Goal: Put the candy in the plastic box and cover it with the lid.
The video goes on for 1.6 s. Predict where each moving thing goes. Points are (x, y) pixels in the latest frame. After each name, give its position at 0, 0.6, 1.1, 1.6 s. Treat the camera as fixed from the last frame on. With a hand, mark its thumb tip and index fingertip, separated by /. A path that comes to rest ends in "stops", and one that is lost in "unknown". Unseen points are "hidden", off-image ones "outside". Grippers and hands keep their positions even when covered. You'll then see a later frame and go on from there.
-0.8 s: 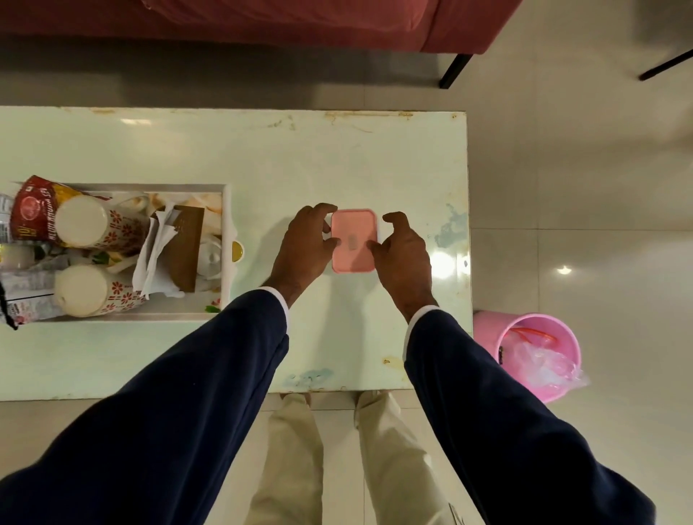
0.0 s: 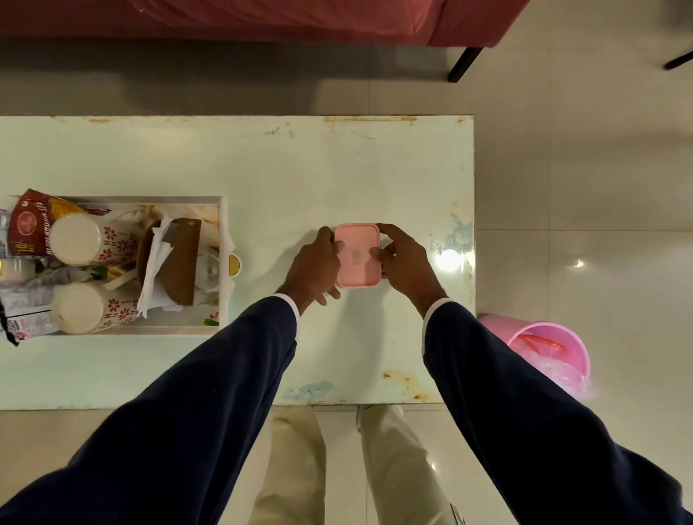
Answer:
pink plastic box with lid: (357, 255) (357, 253) (322, 270) (259, 271)
left hand: (337, 243)/(338, 246) (340, 248)/(330, 240) (299, 263)/(290, 227) (240, 304)/(236, 264)
right hand: (376, 251)/(373, 232) (379, 249)/(381, 240) (342, 264)/(341, 249) (280, 266)/(285, 256)

